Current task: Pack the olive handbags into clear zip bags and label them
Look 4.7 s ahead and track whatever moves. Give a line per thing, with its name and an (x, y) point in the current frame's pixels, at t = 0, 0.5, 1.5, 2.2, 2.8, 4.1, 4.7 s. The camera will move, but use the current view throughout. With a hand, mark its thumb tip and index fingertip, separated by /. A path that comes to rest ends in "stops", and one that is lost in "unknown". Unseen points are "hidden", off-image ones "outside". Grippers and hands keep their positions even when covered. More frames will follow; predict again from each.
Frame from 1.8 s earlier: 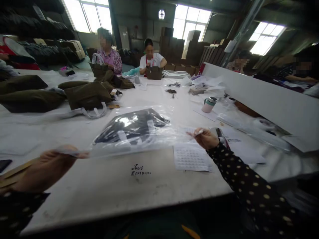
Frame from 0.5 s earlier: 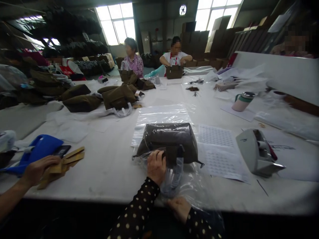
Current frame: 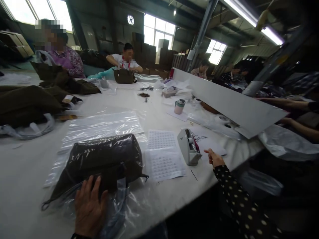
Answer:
olive handbag in clear zip bag: (100, 166) (100, 166) (101, 166) (98, 171) (91, 176) stops
piece of clear tape: hidden hidden (189, 157) (92, 177) (85, 192) (83, 200) (84, 203)
right hand: (206, 147)/(201, 153) (199, 160)/(201, 165) (190, 163)/(192, 154) (93, 181)/(91, 163) (80, 189)/(96, 173) (78, 202)/(95, 181) (77, 207)/(93, 186)

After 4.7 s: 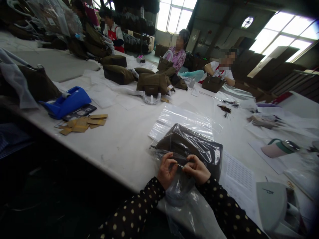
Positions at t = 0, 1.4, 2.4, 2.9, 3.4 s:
olive handbag in clear zip bag: (189, 151) (191, 153) (186, 165) (182, 160) (177, 159)
left hand: (175, 166)/(176, 163) (173, 208)/(185, 201) (143, 191)/(146, 181) (169, 181)/(169, 165) (169, 182)/(169, 166)
right hand: (184, 167)/(187, 160) (232, 205)/(223, 211) (196, 192)/(203, 188) (205, 182)/(203, 185) (168, 155)/(177, 153)

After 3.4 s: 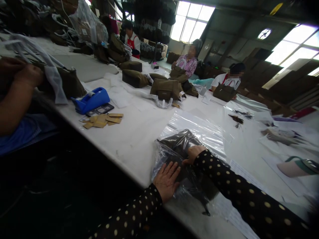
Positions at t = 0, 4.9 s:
olive handbag with white-wrapped strap and tag: (61, 81) (210, 219)
left hand: (179, 184)/(180, 169) (191, 172)/(183, 161)
right hand: (180, 157)/(189, 156) (231, 208)/(221, 196)

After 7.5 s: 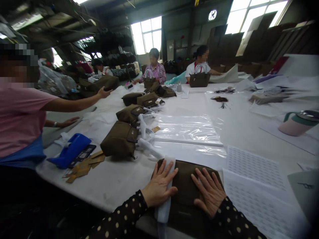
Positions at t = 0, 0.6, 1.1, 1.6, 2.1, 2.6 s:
olive handbag with white-wrapped strap and tag: (185, 196) (184, 169) stops
left hand: (177, 190)/(177, 170) (174, 150)/(172, 149) (175, 148)/(174, 141) (176, 138)/(178, 134) (168, 139)/(172, 137) (166, 149)/(159, 148)
right hand: (193, 201)/(192, 177) (195, 161)/(193, 156) (197, 142)/(200, 141) (202, 134)/(202, 136) (216, 138)/(210, 138) (208, 158)/(209, 156)

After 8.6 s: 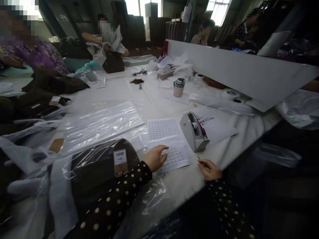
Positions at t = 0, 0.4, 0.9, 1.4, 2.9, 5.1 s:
olive handbag with white-wrapped strap and tag: (95, 183) (95, 183) (95, 183) (95, 183) (63, 215) hidden
clear zip bag: (102, 191) (102, 191) (102, 191) (102, 191) (91, 206) hidden
white sheet of label stickers: (170, 155) (170, 160) (170, 160) (168, 163) (107, 206) (107, 206)
left hand: (166, 154)/(169, 148) (172, 147)/(169, 143) (173, 151)/(180, 144) (171, 154)/(177, 147) (71, 204)/(53, 189) unknown
right hand: (200, 163)/(198, 161) (180, 150)/(178, 147) (179, 153)/(177, 150) (179, 155)/(178, 153) (52, 169)/(60, 169) unknown

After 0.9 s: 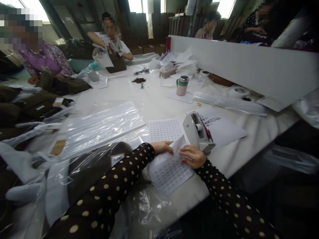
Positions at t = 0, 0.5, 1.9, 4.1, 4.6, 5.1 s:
olive handbag with white-wrapped strap and tag: (90, 176) (90, 176) (64, 219) hidden outside hidden
clear zip bag: (99, 187) (99, 187) (90, 211) hidden outside outside
white sheet of label stickers: (170, 166) (169, 170) (94, 228) stops
left hand: (175, 156)/(182, 148) (172, 159)/(179, 151) (65, 213)/(48, 196) unknown
right hand: (181, 158)/(179, 154) (181, 160)/(179, 158) (48, 174)/(56, 174) unknown

